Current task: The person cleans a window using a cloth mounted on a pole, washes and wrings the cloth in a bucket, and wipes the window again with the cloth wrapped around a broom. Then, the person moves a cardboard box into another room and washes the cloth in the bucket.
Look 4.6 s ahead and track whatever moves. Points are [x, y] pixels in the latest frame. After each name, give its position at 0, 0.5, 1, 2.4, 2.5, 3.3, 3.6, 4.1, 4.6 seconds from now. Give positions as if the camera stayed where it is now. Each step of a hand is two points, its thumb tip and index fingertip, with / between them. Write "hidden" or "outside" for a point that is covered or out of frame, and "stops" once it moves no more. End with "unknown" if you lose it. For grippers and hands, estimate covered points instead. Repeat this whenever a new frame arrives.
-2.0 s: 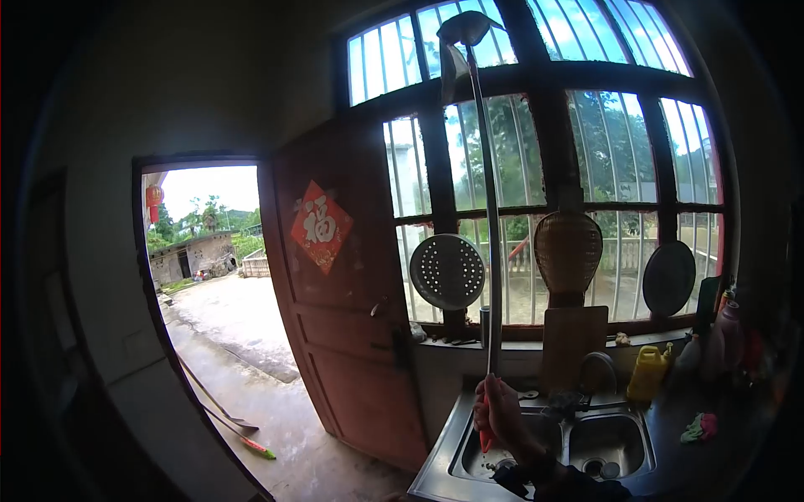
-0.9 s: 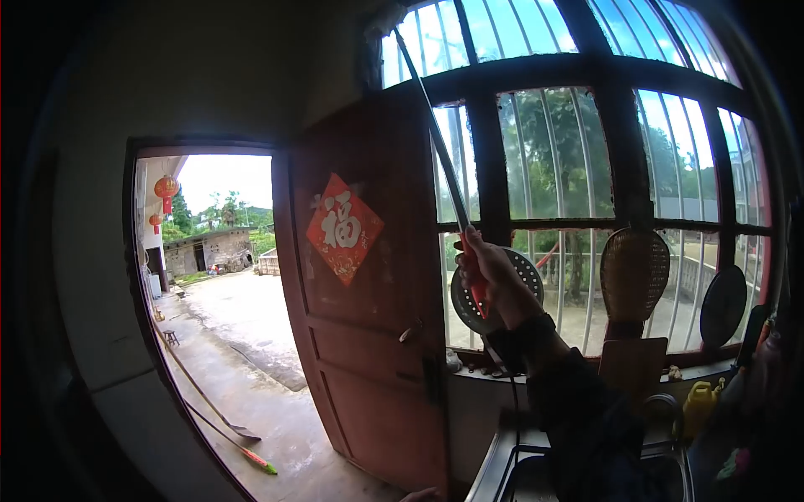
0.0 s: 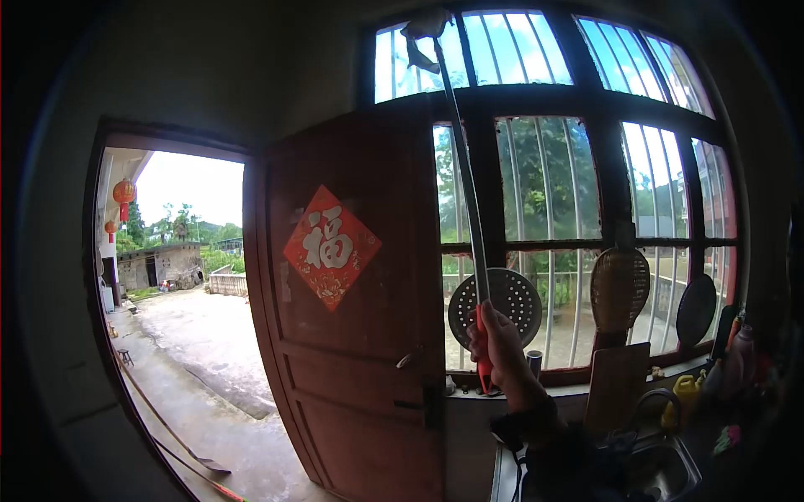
long-handled broom with pink and red bristles: [493, 153] [491, 155] [475, 181] [419, 235] [415, 239] [399, 157] [431, 158] [461, 158] [468, 202]
grey-white cleaning cloth: [448, 24] [435, 24] [457, 45] hidden hidden [356, 76] [382, 76] [443, 62] [434, 90]

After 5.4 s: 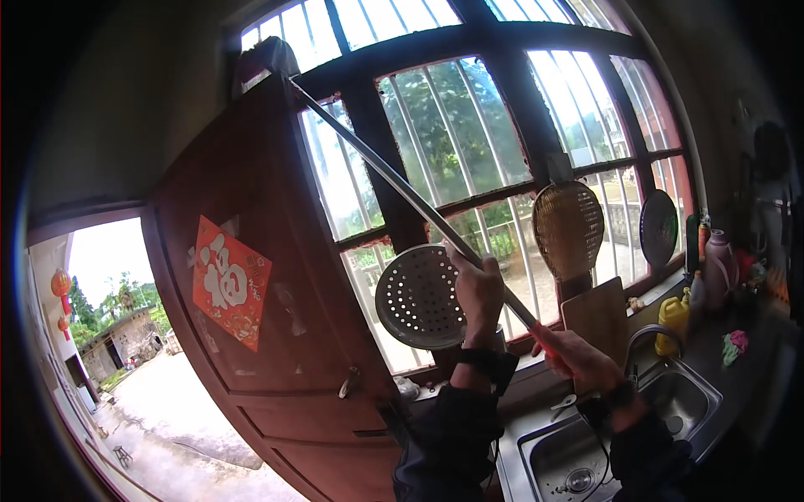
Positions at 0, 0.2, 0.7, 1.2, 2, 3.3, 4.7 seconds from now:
long-handled broom with pink and red bristles: [377, 163] [385, 177] [383, 179] [372, 189] [369, 181] [401, 156] [487, 163]
grey-white cleaning cloth: [268, 59] [277, 70] [289, 65] [284, 63] [291, 49] [346, 18] [442, 16]
left hand: [486, 258]/[444, 243] [525, 305]/[486, 291] [527, 384]/[493, 362] [478, 396]/[448, 365] [467, 405]/[438, 374] [477, 376]/[453, 345] [513, 403]/[492, 364]
right hand: [546, 326]/[541, 358] [578, 371]/[568, 397] [557, 453]/[541, 469] [501, 468]/[487, 481] [486, 481]/[472, 495] [486, 458]/[473, 470] [497, 480]/[482, 498]

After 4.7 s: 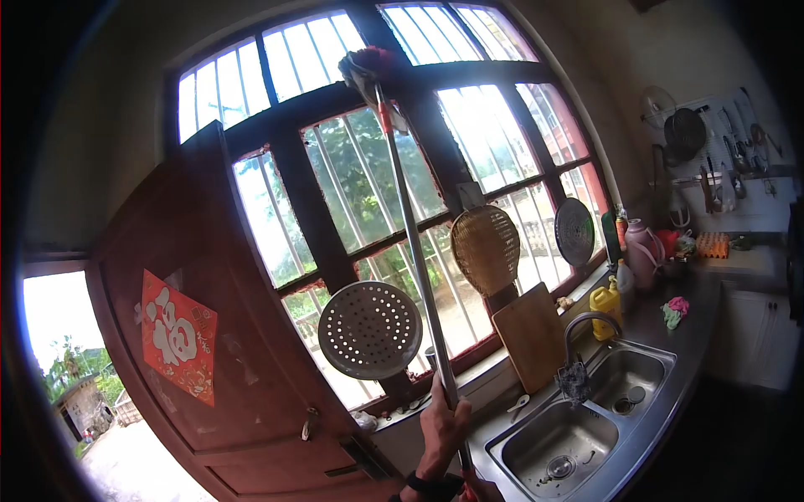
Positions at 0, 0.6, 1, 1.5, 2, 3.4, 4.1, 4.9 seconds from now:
long-handled broom with pink and red bristles: [404, 201] [328, 207] [456, 419] hidden hidden hidden hidden hidden
grey-white cleaning cloth: [366, 75] [236, 138] [319, 472] [319, 472] hidden outside outside outside
left hand: [465, 400]/[437, 371] [398, 468]/[376, 432] outside unknown
right hand: [475, 474]/[468, 495] outside outside unknown

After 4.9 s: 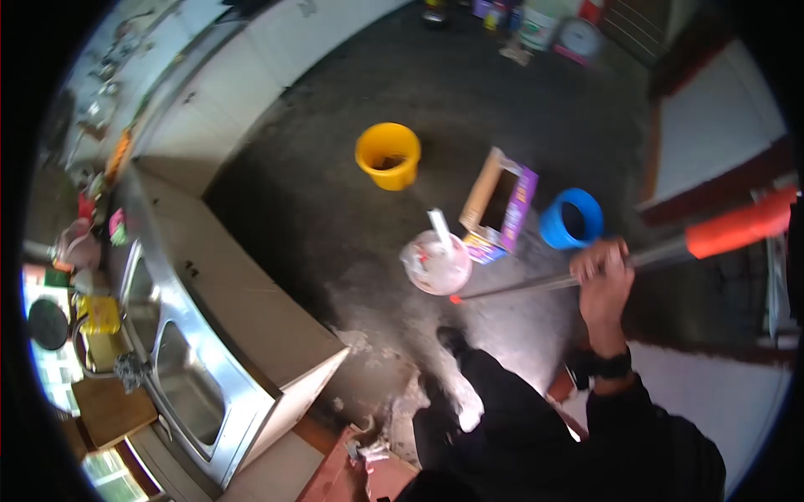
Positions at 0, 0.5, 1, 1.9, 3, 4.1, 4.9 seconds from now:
long-handled broom with pink and red bristles: [666, 251] [730, 336] [720, 339] [708, 342] [708, 326] [654, 215] [512, 169]
grey-white cleaning cloth: [368, 449] [389, 433] [447, 393] [588, 259] [570, 220] stops
left hand: [362, 456]/[355, 448] [389, 449]/[381, 448] unknown
right hand: [611, 238]/[603, 267] [723, 334]/[707, 351] unknown

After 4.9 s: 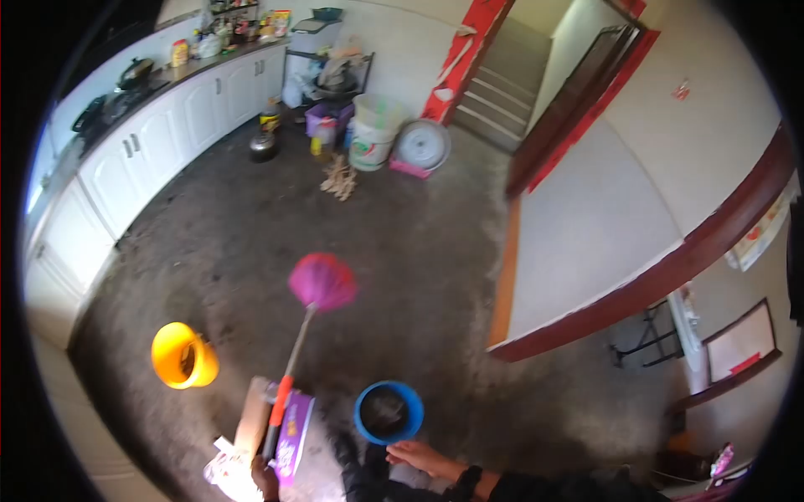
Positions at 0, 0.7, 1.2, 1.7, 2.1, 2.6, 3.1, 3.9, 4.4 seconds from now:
grey-white cleaning cloth: [387, 409] [387, 409] [389, 408] [402, 402] [392, 410] [390, 415] [396, 400] [392, 403] [398, 406]
left hand: [264, 465]/[265, 458] [280, 437]/[268, 431] [385, 406]/[378, 412] [406, 399]/[404, 399] [384, 411]/[381, 412] [394, 416]/[389, 418] [407, 394]/[403, 396] [398, 404]/[397, 407] [390, 406]/[389, 407]
right hand: [389, 446]/[386, 454] [391, 386]/[392, 394] [401, 389]/[402, 400] [392, 392]/[392, 402] [389, 398]/[389, 405] [393, 394]/[399, 395] [390, 392]/[391, 401] [392, 391]/[394, 401] [394, 397]/[395, 405]

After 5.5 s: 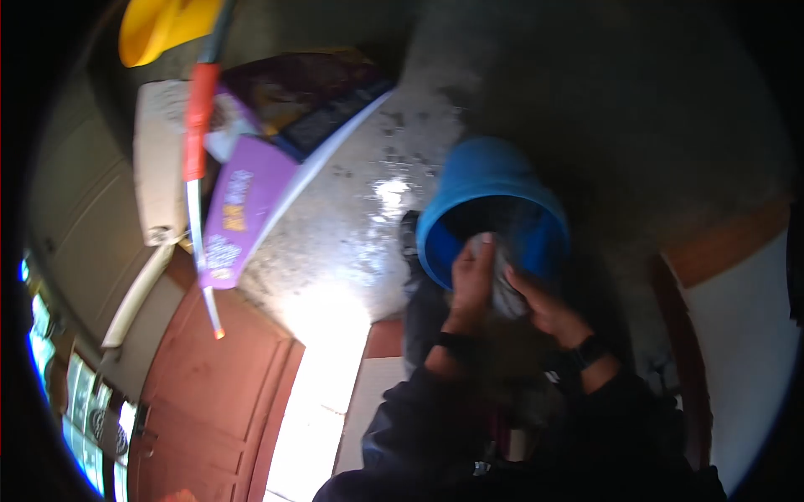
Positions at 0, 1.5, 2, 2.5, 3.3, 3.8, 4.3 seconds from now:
grey-white cleaning cloth: [501, 279] hidden hidden hidden [487, 334] [480, 241] [472, 291]
left hand: [489, 238]/[496, 236] [491, 277]/[483, 280] [497, 269]/[491, 271] [476, 274]/[473, 275] [496, 260]/[501, 255] [486, 241]/[489, 238] [476, 276]/[468, 255]
right hand: [512, 268]/[496, 267] [502, 326]/[495, 312] [498, 332]/[488, 338] [485, 334]/[483, 356] [468, 320]/[459, 317] [472, 303]/[481, 297] [461, 328]/[478, 316]

